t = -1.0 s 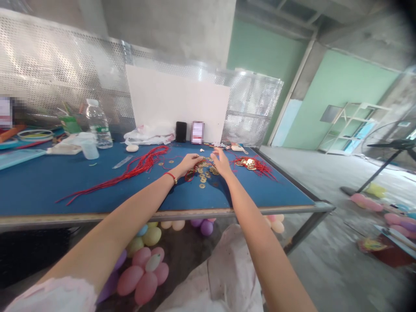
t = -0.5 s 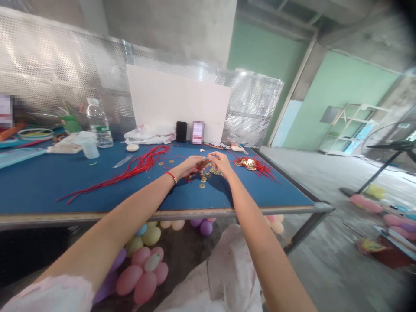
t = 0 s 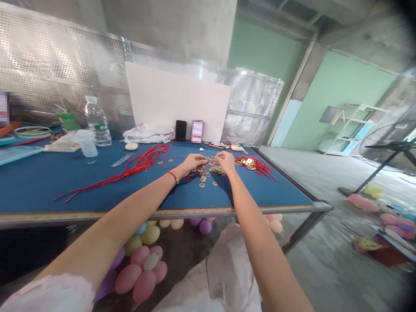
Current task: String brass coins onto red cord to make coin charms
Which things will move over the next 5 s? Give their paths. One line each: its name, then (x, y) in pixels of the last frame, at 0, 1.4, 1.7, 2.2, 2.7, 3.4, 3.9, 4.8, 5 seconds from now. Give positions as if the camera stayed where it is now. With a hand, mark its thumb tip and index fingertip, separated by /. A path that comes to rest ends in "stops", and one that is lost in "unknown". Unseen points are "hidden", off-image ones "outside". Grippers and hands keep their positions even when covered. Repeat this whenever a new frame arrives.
red cord strung with brass coins: (204, 163) (203, 162) (203, 162) (203, 161) (202, 160) (196, 161) (199, 158) stops
left hand: (209, 162)/(208, 162) (208, 163)/(207, 163) (208, 163)/(207, 163) (208, 161)/(205, 161) (207, 158)/(204, 159) (201, 155)/(198, 156) stops
right hand: (215, 157)/(216, 157) (210, 161)/(209, 160) (208, 163)/(207, 162) (215, 157)/(212, 152) (217, 150)/(216, 157) (248, 157)/(246, 154) (224, 152)/(223, 150) (212, 158)/(211, 159) (211, 159)/(210, 159)

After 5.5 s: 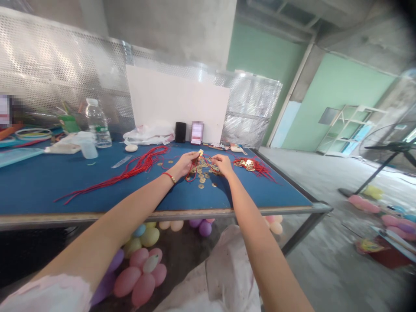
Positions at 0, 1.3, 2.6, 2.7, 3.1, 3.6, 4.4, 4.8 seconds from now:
red cord strung with brass coins: (200, 157) (200, 156) (201, 157) (201, 157) (202, 157) (203, 162) (191, 163) (194, 160)
left hand: (201, 153)/(200, 155) (202, 152)/(200, 154) (203, 153)/(201, 155) (203, 154)/(202, 155) (203, 155)/(203, 156) (206, 159)/(204, 159) (193, 157)/(193, 157) (193, 157)/(193, 158)
right hand: (211, 160)/(210, 161) (210, 162)/(208, 161) (211, 161)/(209, 161) (211, 161)/(209, 161) (211, 162)/(208, 162) (207, 162)/(206, 163) (244, 158)/(239, 156) (234, 161)/(234, 157)

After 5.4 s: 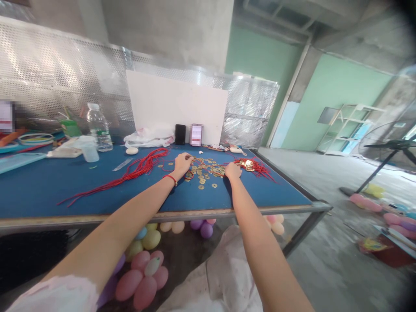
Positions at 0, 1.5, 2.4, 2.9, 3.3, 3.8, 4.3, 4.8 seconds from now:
red cord strung with brass coins: (193, 161) (202, 163) (204, 162) (207, 163) (204, 162) (202, 162) (204, 165) (201, 166)
left hand: (193, 158)/(193, 159) (201, 161)/(201, 163) (205, 162)/(205, 164) (208, 162)/(208, 164) (203, 160)/(202, 162) (203, 161)/(202, 162) (208, 160)/(206, 164) (208, 168)/(207, 167)
right hand: (227, 166)/(227, 165) (205, 163)/(207, 169) (205, 163)/(206, 163) (208, 162)/(209, 163) (235, 156)/(233, 158) (216, 155)/(219, 148) (211, 157)/(208, 159) (212, 171)/(213, 169)

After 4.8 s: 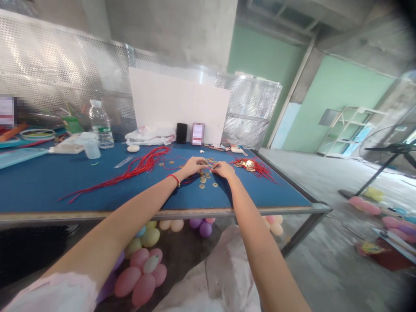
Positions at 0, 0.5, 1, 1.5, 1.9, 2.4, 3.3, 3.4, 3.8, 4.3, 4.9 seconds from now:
left hand: (209, 167)/(208, 166) (202, 163)/(203, 163) (203, 164)/(204, 163) (208, 166)/(208, 165) (209, 165)/(206, 164) (207, 162)/(204, 161) (204, 159)/(202, 158) (205, 159)/(202, 158) (206, 158)/(204, 159) (205, 158)/(204, 157) (204, 154)/(202, 155)
right hand: (212, 170)/(214, 169) (214, 171)/(216, 172) (214, 163)/(214, 162) (209, 166)/(208, 165) (215, 160)/(213, 156) (218, 153)/(216, 158) (221, 154)/(221, 152) (214, 158)/(214, 156) stops

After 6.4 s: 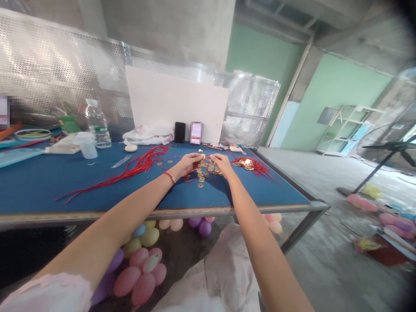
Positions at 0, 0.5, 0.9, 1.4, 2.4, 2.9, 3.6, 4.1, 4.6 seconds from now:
red cord strung with brass coins: (203, 159) (204, 160) (204, 160) (204, 163) (196, 162) (194, 159) (192, 160) (193, 160) (196, 161)
left hand: (205, 158)/(203, 157) (205, 159)/(204, 158) (205, 159)/(203, 158) (206, 161)/(205, 160) (201, 160)/(197, 157) (196, 159)/(196, 157) (192, 158)/(193, 158) (193, 158)/(193, 158) (197, 158)/(196, 157)
right hand: (210, 156)/(208, 159) (206, 161)/(205, 160) (207, 159)/(205, 159) (206, 161)/(207, 159) (242, 157)/(238, 153) (235, 156)/(234, 155) (231, 158)/(229, 157) (223, 163)/(222, 161) (203, 168)/(202, 164)

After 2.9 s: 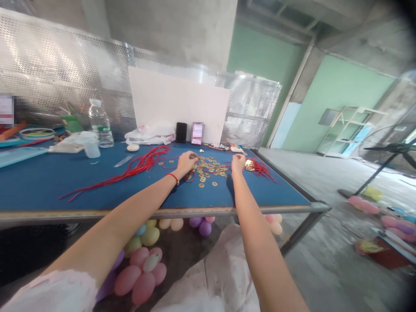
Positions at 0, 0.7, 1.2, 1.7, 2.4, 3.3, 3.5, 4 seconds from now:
right hand: (236, 157)/(235, 155) (232, 158)/(230, 158) (224, 164)/(223, 162) (205, 168)/(203, 164) (232, 147)/(227, 151) (217, 152)/(217, 146) (207, 159)/(206, 160) (206, 162)/(207, 163)

